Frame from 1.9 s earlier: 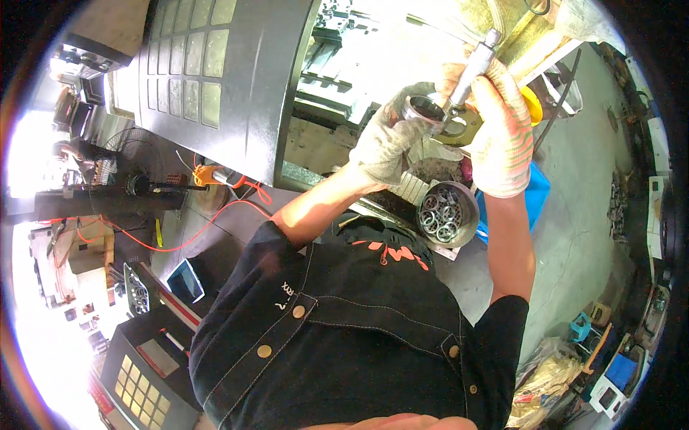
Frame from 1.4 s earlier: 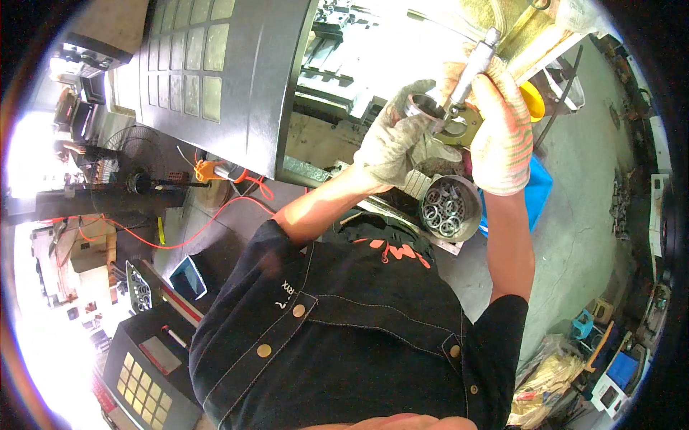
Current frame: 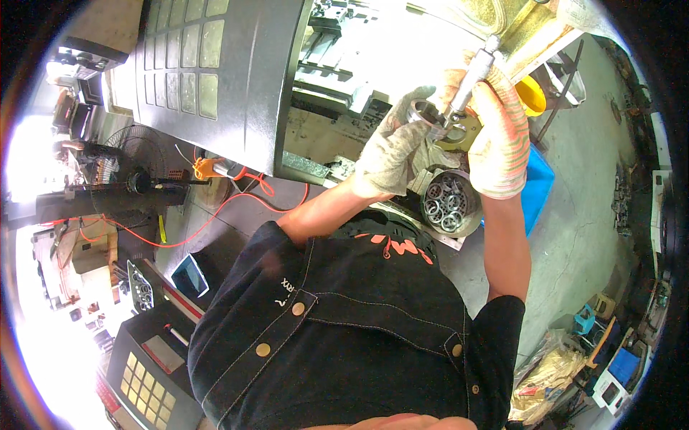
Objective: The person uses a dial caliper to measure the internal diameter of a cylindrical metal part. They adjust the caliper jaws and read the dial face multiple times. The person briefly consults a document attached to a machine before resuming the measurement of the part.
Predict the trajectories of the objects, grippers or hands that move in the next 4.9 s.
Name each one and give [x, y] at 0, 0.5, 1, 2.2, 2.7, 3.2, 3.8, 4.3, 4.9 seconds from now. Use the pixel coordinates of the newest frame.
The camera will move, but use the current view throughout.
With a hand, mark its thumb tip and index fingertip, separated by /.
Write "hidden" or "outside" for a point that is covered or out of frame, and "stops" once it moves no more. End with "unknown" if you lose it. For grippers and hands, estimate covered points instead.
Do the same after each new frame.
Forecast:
shiny metal ring: [426, 117] [430, 118] [428, 118] [432, 122] [433, 124] [434, 126] [430, 128] stops
left hand: [425, 123]/[434, 93] [425, 119]/[437, 94] [422, 116]/[437, 93] [420, 122]/[446, 101] [422, 121]/[448, 103] [419, 117]/[445, 105] [413, 118]/[431, 109] stops
right hand: [484, 92]/[468, 63] [493, 87]/[472, 62] [493, 88]/[471, 63] [494, 94]/[474, 70] [492, 94]/[471, 69] [490, 95]/[469, 71] [485, 90]/[467, 72] [478, 91]/[462, 75] [480, 95]/[465, 80]

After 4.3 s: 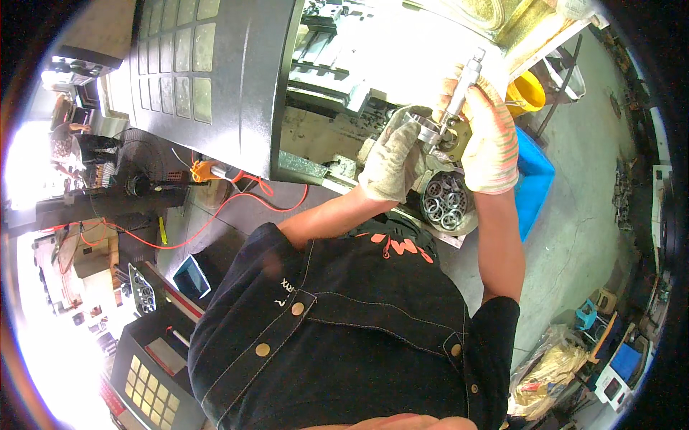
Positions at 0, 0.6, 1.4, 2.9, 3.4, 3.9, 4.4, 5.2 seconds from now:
shiny metal ring: [425, 130] [427, 133] [427, 136] [425, 140] stops
silver micrometer: [453, 106] [454, 110] [454, 112] [453, 115] [453, 114] [451, 117] [450, 119] [450, 124]
left hand: [411, 122]/[427, 110] [410, 123]/[429, 112] [414, 129]/[432, 116] [414, 134]/[431, 119] [412, 134]/[429, 119] [425, 144]/[430, 121] [441, 158]/[430, 123] [438, 160]/[431, 130]
right hand: [477, 90]/[460, 73] [478, 94]/[462, 79] [481, 97]/[466, 82] [475, 99]/[461, 84] [472, 99]/[458, 85] [470, 98]/[456, 88] [471, 102]/[457, 90] [468, 103]/[456, 93]

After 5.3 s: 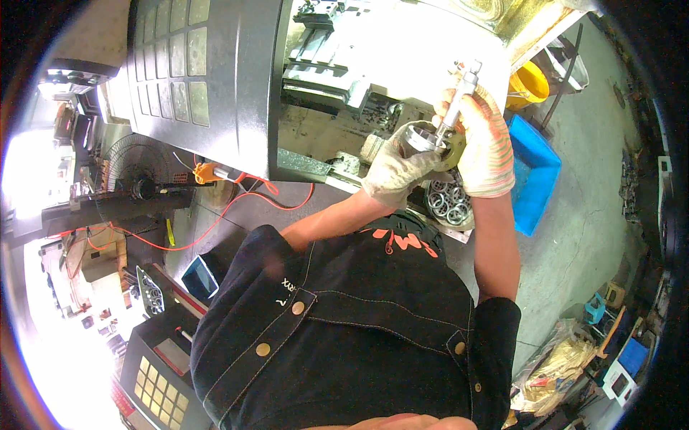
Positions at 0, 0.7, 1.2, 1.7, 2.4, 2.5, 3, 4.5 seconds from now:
shiny metal ring: [423, 140] [426, 143] [425, 145] [424, 149] [423, 152] stops
silver micrometer: [449, 118] [455, 121] [453, 124] [452, 126] [451, 130] stops
left hand: [438, 155]/[434, 128] [442, 158]/[439, 134] [440, 159]/[439, 136] [439, 155]/[439, 142] [438, 160]/[438, 146] stops
right hand: [467, 96]/[455, 86] [477, 100]/[465, 92] [479, 104]/[461, 93] [478, 107]/[460, 95] [478, 114]/[458, 95] [478, 114]/[458, 98] [478, 116]/[455, 94] [481, 120]/[458, 98]

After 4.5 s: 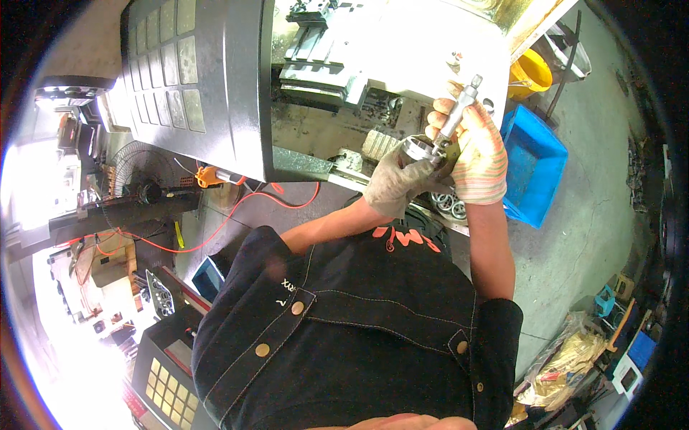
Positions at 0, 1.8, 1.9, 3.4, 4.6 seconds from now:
left hand: [432, 162]/[438, 143] [418, 155]/[440, 144] stops

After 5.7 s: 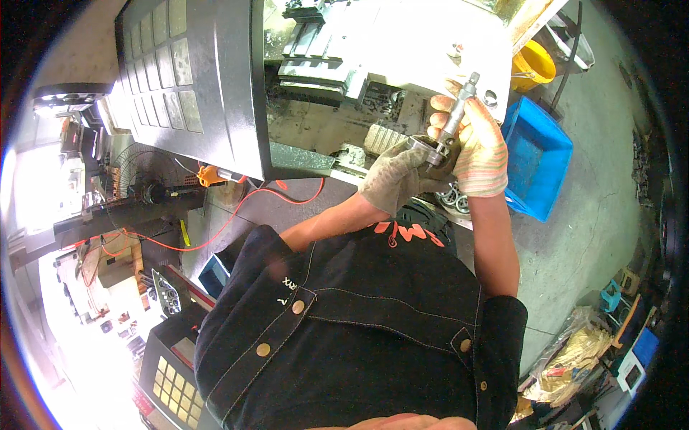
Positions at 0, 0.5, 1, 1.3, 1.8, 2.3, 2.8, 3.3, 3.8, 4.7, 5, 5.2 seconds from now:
right hand: [477, 101]/[448, 85] [475, 102]/[448, 85] [473, 101]/[447, 85] [472, 102]/[446, 86] [471, 105]/[449, 91] [468, 110]/[450, 92] [469, 116]/[451, 97] stops

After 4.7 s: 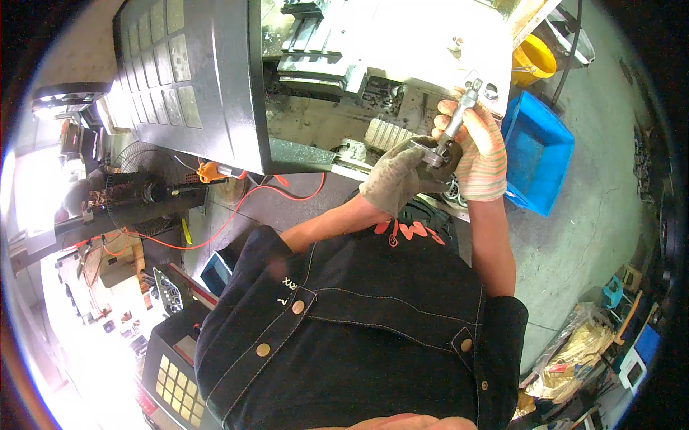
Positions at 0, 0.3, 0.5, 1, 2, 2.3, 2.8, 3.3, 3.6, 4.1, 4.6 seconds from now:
left hand: [417, 146]/[440, 145] [417, 147]/[437, 142] [418, 147]/[431, 136] [419, 149]/[428, 136] [422, 149]/[431, 134] [418, 144]/[430, 131] [417, 147]/[427, 129] [418, 147]/[430, 130] stops

